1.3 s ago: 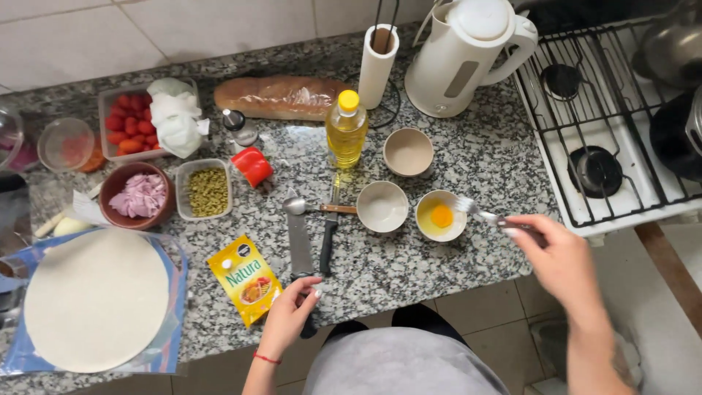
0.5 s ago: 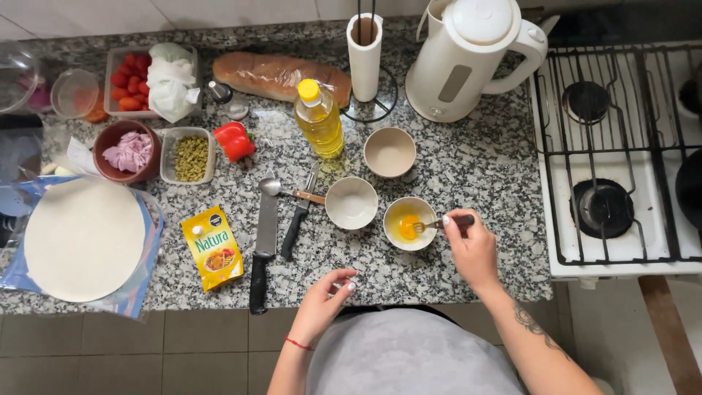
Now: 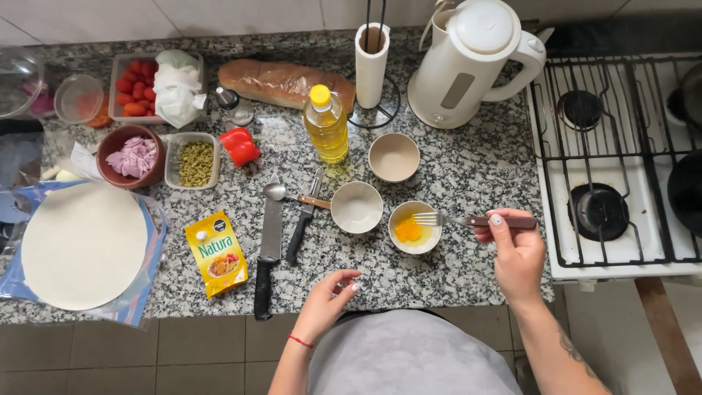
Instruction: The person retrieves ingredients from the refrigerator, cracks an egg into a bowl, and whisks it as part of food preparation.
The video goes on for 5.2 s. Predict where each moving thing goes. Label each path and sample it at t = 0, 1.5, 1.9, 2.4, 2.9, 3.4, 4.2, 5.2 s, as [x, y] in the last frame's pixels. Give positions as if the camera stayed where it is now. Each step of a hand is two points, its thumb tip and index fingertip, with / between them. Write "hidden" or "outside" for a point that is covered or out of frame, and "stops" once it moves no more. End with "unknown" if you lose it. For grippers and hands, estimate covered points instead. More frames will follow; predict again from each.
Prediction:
metal fork with dark wooden handle: [472, 221] [443, 246] [444, 243] [444, 244] [452, 234] [444, 247] [458, 231] [454, 228]
left hand: [356, 284]/[362, 275] [421, 259]/[397, 197] [420, 261]/[398, 196] [422, 260]/[400, 197] stops
right hand: [496, 218]/[492, 214] [456, 246]/[448, 237] [457, 246]/[450, 237] [456, 247]/[449, 239] [454, 245]/[448, 239] [453, 242]/[449, 240] [459, 243]/[456, 239] [451, 236]/[452, 240]

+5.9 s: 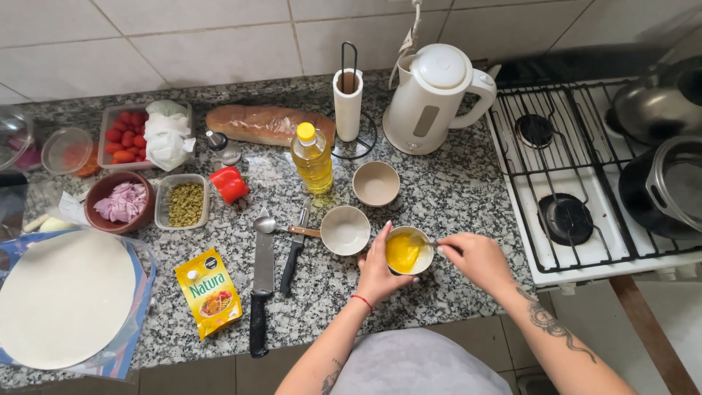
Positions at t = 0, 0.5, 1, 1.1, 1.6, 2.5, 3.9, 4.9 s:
metal fork with dark wooden handle: [439, 244] [434, 257] [437, 253] [441, 249] [439, 256] [439, 252] [439, 261] [438, 250]

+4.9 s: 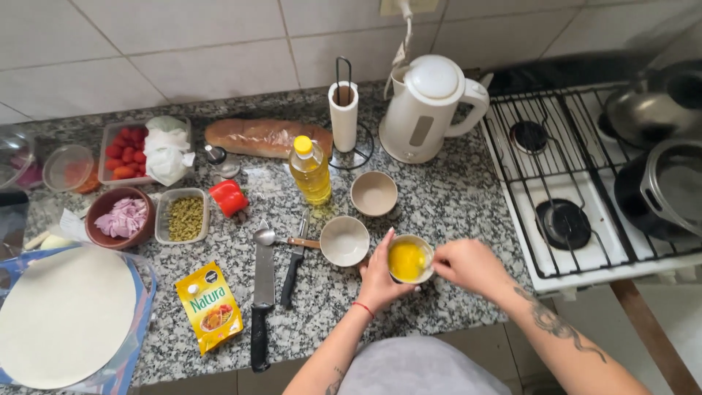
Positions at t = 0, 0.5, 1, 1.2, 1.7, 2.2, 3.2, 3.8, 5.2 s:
metal fork with dark wooden handle: [437, 258] [458, 255] [463, 272] [471, 281] [484, 269] [328, 331] outside outside [423, 283]
small white bowl with egg: [409, 259] [406, 257] [406, 258] [410, 262] [413, 278] outside outside outside [372, 328]
yellow Natura pouch: [209, 307] [209, 307] [209, 307] [209, 307] [209, 307] [209, 307] [209, 307] [209, 307] [219, 291]
left hand: [416, 288]/[390, 230] [414, 287]/[384, 231] [414, 285]/[386, 231] [415, 288]/[389, 233] [423, 299]/[388, 251] [292, 365]/[226, 341] outside outside/[161, 357] [228, 308]/[189, 313]
right hand: [435, 260]/[438, 265] [472, 276]/[463, 259] [495, 289]/[466, 277] [501, 296]/[471, 283] [503, 265]/[491, 264] [377, 281]/[365, 275] outside outside [443, 277]/[438, 257]

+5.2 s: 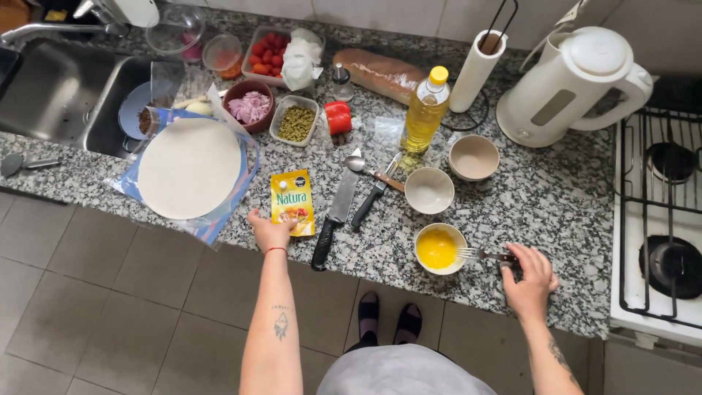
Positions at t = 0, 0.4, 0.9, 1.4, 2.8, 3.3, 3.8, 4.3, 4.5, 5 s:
metal fork with dark wooden handle: [491, 256] [518, 305] stops
yellow Natura pouch: [293, 203] [339, 216] [414, 260] [426, 248] [457, 220] [457, 219] [455, 233] [455, 233] [456, 232] [459, 228]
small white pouch cap: [283, 184] [337, 185] [411, 227] hidden [371, 226] stops
left hand: [295, 220]/[264, 212] [327, 233]/[321, 213] [406, 235]/[407, 219] [417, 234]/[412, 250] [455, 239]/[455, 226] [460, 239]/[458, 225] [453, 238]/[446, 223] [452, 238]/[441, 229] [450, 245]/[441, 233] [453, 255]/[448, 243]
right hand: [505, 267]/[509, 245] [429, 261]/[432, 245] [406, 258]/[401, 253] [438, 271]/[433, 250] [460, 246]/[467, 235] [458, 250]/[466, 241] [461, 248]/[463, 241] [462, 242]/[464, 236] [464, 242]/[465, 236] [458, 251]/[464, 244]

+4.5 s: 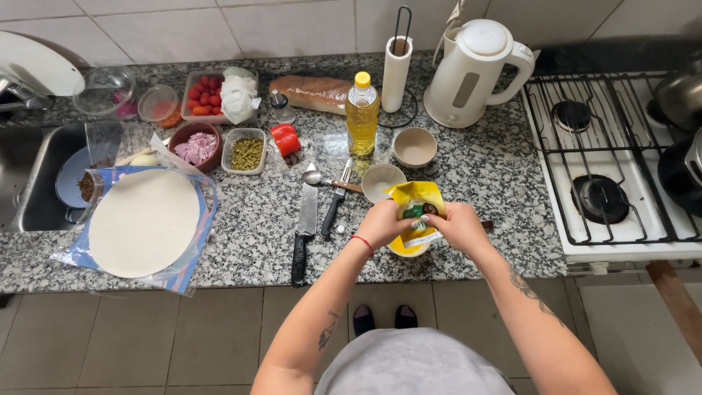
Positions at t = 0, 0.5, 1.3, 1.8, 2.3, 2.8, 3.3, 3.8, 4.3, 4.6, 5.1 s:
metal fork with dark wooden handle: [483, 225] [483, 225] [483, 225] [483, 225] [483, 225] [483, 225] [463, 220] [446, 212] [437, 230] [445, 222] [444, 227]
small white bowl with egg: [409, 244] [409, 244] [409, 244] [409, 244] [409, 244] [409, 244] [409, 244] [412, 223] stops
yellow Natura pouch: [417, 213] [419, 208] [416, 212] [418, 213] [424, 206] [446, 244] [494, 156] stops
left hand: [415, 225]/[405, 217] [419, 233]/[413, 224] [420, 229]/[409, 222] [419, 229]/[409, 222] [408, 223]/[406, 219] [416, 230]/[423, 232] [400, 262]/[369, 211] [415, 255]/[391, 205] stops
right hand: [425, 219]/[425, 214] [422, 227]/[426, 221] [422, 220]/[431, 230] [420, 222]/[431, 235] [428, 226]/[432, 223] [459, 249]/[459, 233] [471, 224]/[472, 208] [454, 235]/[441, 227] [446, 243]/[438, 238] stops

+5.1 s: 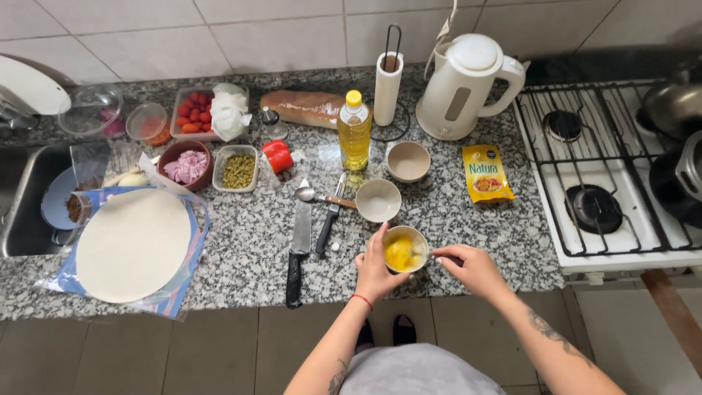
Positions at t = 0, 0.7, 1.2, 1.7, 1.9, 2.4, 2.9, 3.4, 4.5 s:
metal fork with dark wooden handle: [437, 255] [434, 261] [437, 265] [438, 260] [436, 263] [439, 258] [429, 273] [434, 261] [429, 276]
right hand: [441, 262]/[432, 255] [440, 265]/[432, 257] [442, 269]/[434, 262] [441, 271]/[433, 264] [441, 271]/[433, 263] [442, 268]/[435, 261] [439, 273]/[430, 263] [438, 278]/[428, 268] [439, 275]/[432, 270]

